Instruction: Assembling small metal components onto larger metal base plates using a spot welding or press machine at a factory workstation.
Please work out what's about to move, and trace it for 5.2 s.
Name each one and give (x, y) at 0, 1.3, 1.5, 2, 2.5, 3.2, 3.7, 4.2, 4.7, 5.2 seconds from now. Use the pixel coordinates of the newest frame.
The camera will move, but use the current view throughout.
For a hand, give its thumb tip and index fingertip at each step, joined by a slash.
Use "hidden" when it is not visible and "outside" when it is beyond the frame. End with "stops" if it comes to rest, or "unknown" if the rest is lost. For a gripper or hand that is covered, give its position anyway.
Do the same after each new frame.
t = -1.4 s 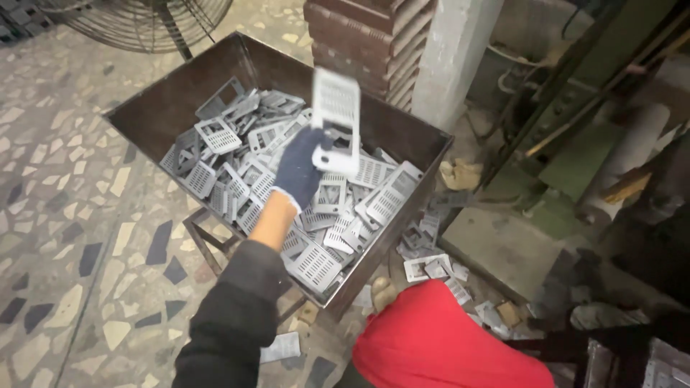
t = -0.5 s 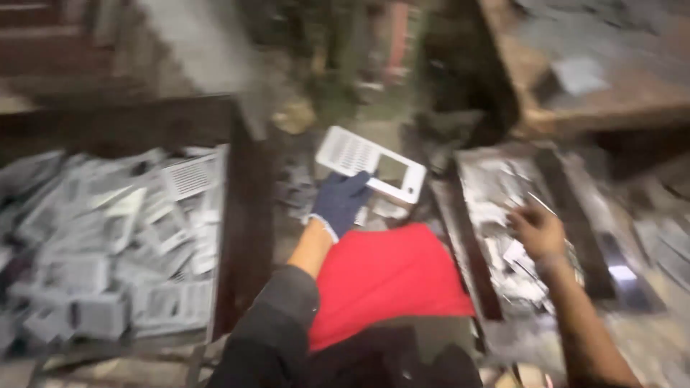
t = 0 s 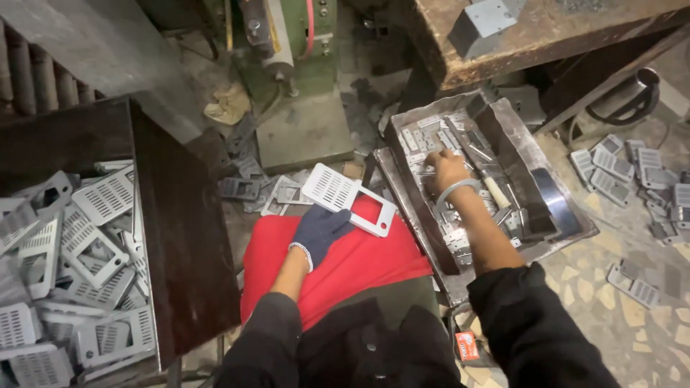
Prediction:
slotted metal base plate: (349, 199) (345, 198) (345, 198) (342, 191) (279, 106) (244, 80) (215, 7) outside (219, 0) (231, 3)
small metal hinge: hidden (363, 206) (368, 205) (359, 206) (308, 117) (286, 93) (261, 22) (256, 5) hidden hidden
slotted metal base plate: (349, 199) (345, 198) (345, 198) (342, 191) (279, 106) (244, 80) (215, 7) outside (219, 0) (231, 3)
left hand: (343, 214)/(344, 199) (342, 214)/(342, 204) (342, 215)/(342, 204) (340, 210)/(341, 195) (275, 137)/(273, 125) (233, 118)/(241, 107) (207, 43)/(224, 51) (207, 24)/(206, 14) (207, 61)/(188, 26) (178, 28)/(186, 19)
right hand: (426, 181)/(426, 161) (372, 213)/(370, 190) (374, 211)/(372, 200) (366, 215)/(365, 209) (350, 131)/(343, 122) (339, 106)/(334, 102) (318, 20)/(315, 25) outside outside/(316, 5) outside

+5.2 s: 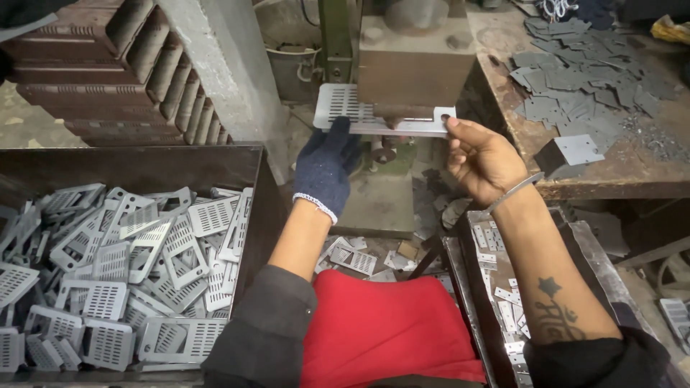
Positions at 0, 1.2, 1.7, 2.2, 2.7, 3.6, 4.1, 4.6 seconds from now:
slotted metal base plate: (379, 116) (349, 111) (312, 191) (320, 244) (328, 296) (408, 184) stops
square gray metal cover plate: (579, 150) (579, 150) (579, 150) (578, 158) (588, 151) (417, 206) (417, 206) (411, 210)
slotted metal base plate: (379, 116) (349, 111) (312, 191) (320, 244) (328, 296) (408, 184) stops
left hand: (339, 126)/(342, 119) (309, 126)/(315, 120) (300, 193)/(306, 179) unknown
right hand: (454, 122)/(451, 126) (442, 132)/(439, 135) (567, 157)/(607, 145) (558, 176)/(612, 159) (573, 164)/(621, 151) (426, 230)/(452, 188) (425, 233)/(454, 192) (438, 215)/(455, 182)

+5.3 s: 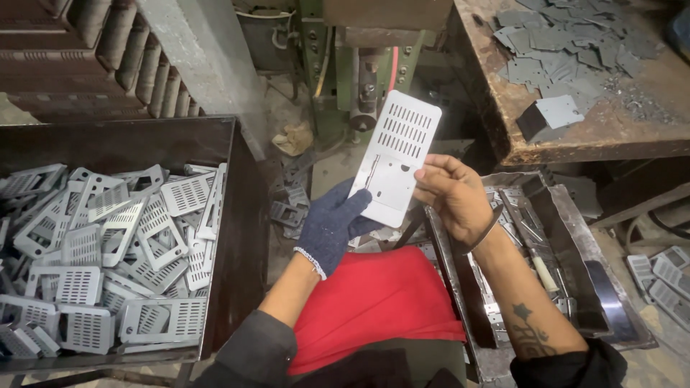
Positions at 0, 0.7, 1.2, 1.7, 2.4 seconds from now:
slotted metal base plate: (396, 157) (399, 149) (385, 88) (381, 96) (383, 97)
small metal hinge: (372, 172) (374, 165) (362, 96) hidden hidden
square gray metal cover plate: (392, 182) (397, 177) (389, 103) (388, 105) (390, 100)
slotted metal base plate: (396, 157) (399, 149) (385, 88) (381, 96) (383, 97)
left hand: (364, 193)/(374, 180) (365, 186)/(377, 172) (360, 120)/(370, 113) (360, 120)/(367, 111) (363, 110)/(368, 101)
right hand: (421, 172)/(421, 159) (431, 165)/(431, 152) (425, 87)/(410, 80) (420, 87)/(416, 83) (423, 82)/(423, 75)

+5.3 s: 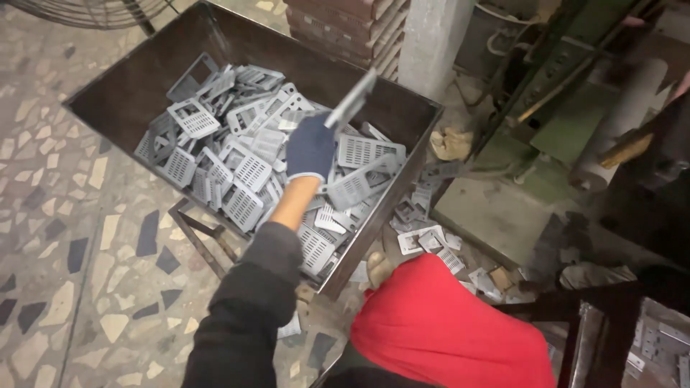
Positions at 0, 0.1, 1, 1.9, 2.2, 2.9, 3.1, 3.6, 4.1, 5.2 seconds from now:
slotted metal base plate: (351, 99) (357, 86) (547, 240) (501, 281) (501, 311) (505, 314) (506, 314) (503, 316) (530, 256) (574, 220)
small metal hinge: hidden hidden hidden hidden hidden (506, 341) (510, 338) (503, 343) (543, 283) (599, 250)
left hand: (329, 130)/(333, 119) (329, 125)/(334, 112) (518, 225)/(510, 212) (491, 294)/(497, 286) (490, 321)/(496, 313) (491, 327)/(494, 324) (491, 327)/(495, 324) (490, 330)/(491, 328) (511, 272)/(517, 270) (539, 231)/(554, 229)

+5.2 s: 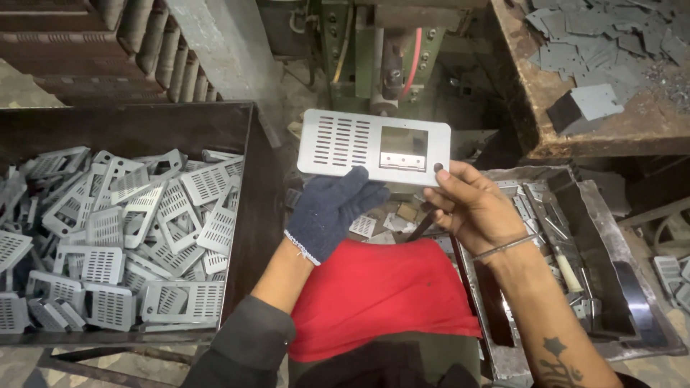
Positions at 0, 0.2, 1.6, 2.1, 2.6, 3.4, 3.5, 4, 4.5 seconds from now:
slotted metal base plate: (374, 148) (371, 139) (376, 65) (384, 66) (373, 58) (336, 66) (317, 95) (316, 297) (378, 174)
small metal hinge: (402, 162) (401, 152) (415, 72) (418, 71) (400, 69) hidden hidden hidden (359, 189)
square gray metal cover plate: (596, 101) (596, 101) (596, 101) (596, 101) (596, 101) (596, 101) (596, 101) (604, 110) (506, 118)
left hand: (354, 173)/(366, 164) (349, 169)/(360, 165) (341, 86)/(341, 71) (334, 71)/(339, 69) (317, 73)/(321, 72) (309, 80)/(316, 82) (292, 103)/(296, 92) (285, 288)/(294, 275) (341, 216)/(351, 202)
right hand: (444, 175)/(438, 169) (449, 168)/(443, 160) (460, 77)/(458, 80) (469, 76)/(463, 77) (451, 76)/(447, 76) (553, 104)/(579, 98) (570, 113)/(613, 98) (576, 135)/(627, 111) (495, 140)/(535, 104)

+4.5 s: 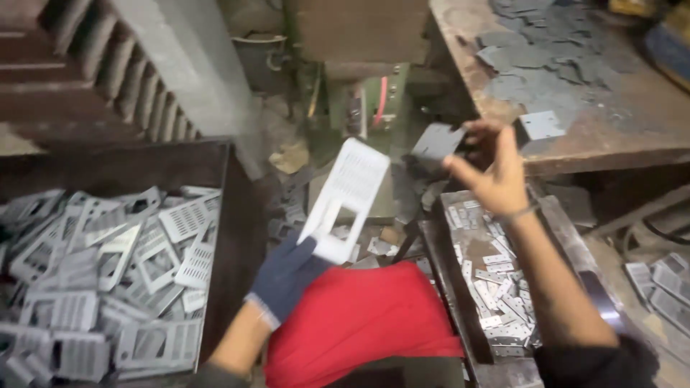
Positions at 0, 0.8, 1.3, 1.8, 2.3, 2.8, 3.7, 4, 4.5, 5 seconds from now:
slotted metal base plate: (345, 200) (371, 185) (378, 190) (380, 184) (379, 186) (379, 186) (382, 184) (386, 177) (373, 110) (370, 118)
small metal hinge: (328, 217) (351, 196) (354, 201) (354, 195) (353, 197) (353, 197) (356, 192) (358, 183) (341, 112) hidden
square gray metal cover plate: (438, 144) (353, 207) (355, 211) (353, 208) (352, 209) (351, 209) (353, 207) (350, 200) (336, 130) (336, 135)
left hand: (312, 244)/(322, 229) (341, 218)/(351, 209) (338, 217)/(348, 213) (338, 215)/(347, 209) (339, 217)/(348, 210) (339, 219)/(347, 210) (340, 215)/(348, 207) (339, 205)/(349, 201) (326, 128)/(328, 136) (323, 133)/(328, 137)
right hand: (446, 160)/(476, 126) (391, 199)/(410, 164) (394, 199)/(391, 191) (396, 199)/(390, 186) (395, 201)/(388, 186) (395, 201)/(388, 186) (399, 199)/(392, 184) (404, 190)/(400, 173) (393, 115)/(390, 104) (395, 115)/(390, 104)

